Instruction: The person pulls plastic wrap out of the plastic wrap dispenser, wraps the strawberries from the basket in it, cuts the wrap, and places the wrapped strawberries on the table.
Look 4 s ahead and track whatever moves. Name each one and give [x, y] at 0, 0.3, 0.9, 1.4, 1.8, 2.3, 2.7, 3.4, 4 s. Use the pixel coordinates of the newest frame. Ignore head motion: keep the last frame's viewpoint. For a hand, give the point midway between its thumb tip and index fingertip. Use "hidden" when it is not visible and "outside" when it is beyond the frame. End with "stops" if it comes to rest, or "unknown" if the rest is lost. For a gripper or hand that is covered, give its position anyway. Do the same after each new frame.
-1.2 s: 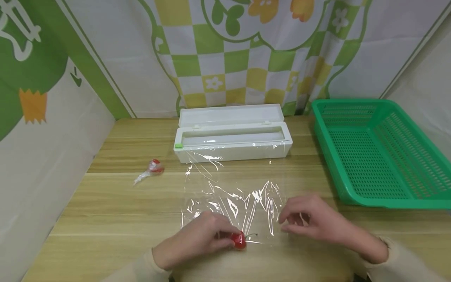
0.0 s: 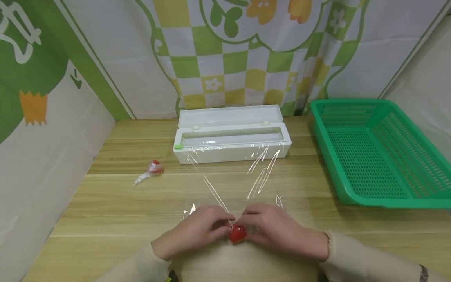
red strawberry: [237, 233] [236, 229] [235, 221] [235, 214] [234, 210] [233, 203] [233, 198] [230, 191] [229, 185]
clear plastic wrap sheet: [234, 196] [234, 193] [233, 188] [233, 183] [233, 179] [232, 177] [233, 173] [231, 170] [230, 168]
left hand: [228, 223] [229, 219] [230, 222] [229, 212] [228, 210] [227, 201] [223, 194] [223, 191] [221, 185]
right hand: [232, 231] [232, 226] [235, 213] [230, 213] [230, 209] [231, 200] [229, 197] [226, 191] [224, 183]

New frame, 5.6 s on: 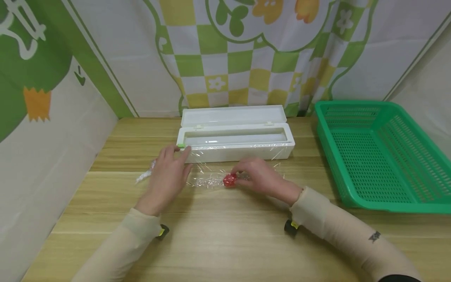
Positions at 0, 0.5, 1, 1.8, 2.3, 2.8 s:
clear plastic wrap sheet: [224, 169] [224, 170] [221, 173] stops
right hand: [226, 179] [226, 179] [218, 168] [179, 143] [177, 147] [190, 146]

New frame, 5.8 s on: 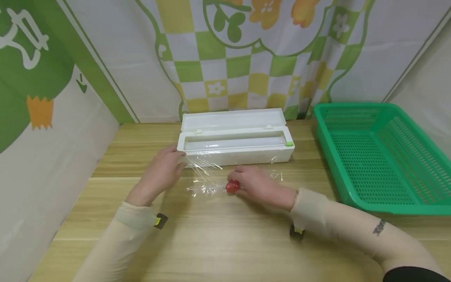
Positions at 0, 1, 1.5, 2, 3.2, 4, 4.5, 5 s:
red strawberry: [233, 186] [241, 203] [241, 203] [241, 202] [241, 189] [241, 183] [241, 175] [234, 171]
clear plastic wrap sheet: [224, 177] [242, 185] [242, 187] [241, 191] [245, 188] [245, 183] [248, 172] [243, 172]
left hand: [181, 159] [232, 205] [235, 203] [235, 202] [233, 188] [234, 183] [242, 177] [237, 171]
right hand: [225, 188] [235, 203] [237, 202] [237, 202] [239, 189] [240, 183] [240, 172] [243, 170]

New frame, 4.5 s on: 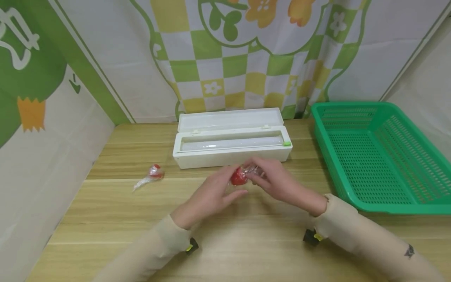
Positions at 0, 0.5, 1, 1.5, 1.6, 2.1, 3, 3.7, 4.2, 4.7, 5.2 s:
red strawberry: [239, 176] [231, 172] [231, 164] [230, 166] [229, 165] [233, 167] [236, 168] [238, 172] stops
clear plastic wrap sheet: [245, 173] [240, 173] [235, 170] [232, 180] [232, 179] [238, 175] [243, 179] [248, 183] [250, 189] [250, 193] [247, 198]
left hand: [240, 177] [234, 172] [230, 162] [232, 164] [232, 163] [232, 162] [230, 165] [238, 173] [234, 171] [237, 170] [239, 173]
right hand: [238, 173] [240, 171] [235, 168] [232, 171] [233, 171] [241, 175] [242, 177] [242, 175] [247, 175] [243, 176] [243, 180]

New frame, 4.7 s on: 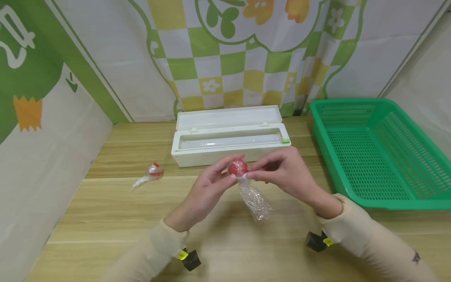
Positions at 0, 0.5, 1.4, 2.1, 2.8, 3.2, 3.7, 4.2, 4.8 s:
clear plastic wrap sheet: [248, 191] [245, 195] [246, 193] [243, 197] [240, 196] [238, 199] [233, 200] [230, 197] [232, 195]
right hand: [241, 174] [242, 177] [242, 172] [244, 176] [241, 170] [239, 176] [237, 175] [236, 194] [226, 207]

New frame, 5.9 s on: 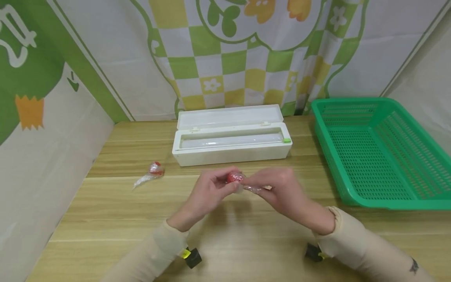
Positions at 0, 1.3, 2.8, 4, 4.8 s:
red strawberry: [235, 179] [236, 182] [240, 190] [237, 179] [241, 177]
left hand: [236, 179] [240, 184] [241, 189] [237, 178] [237, 176]

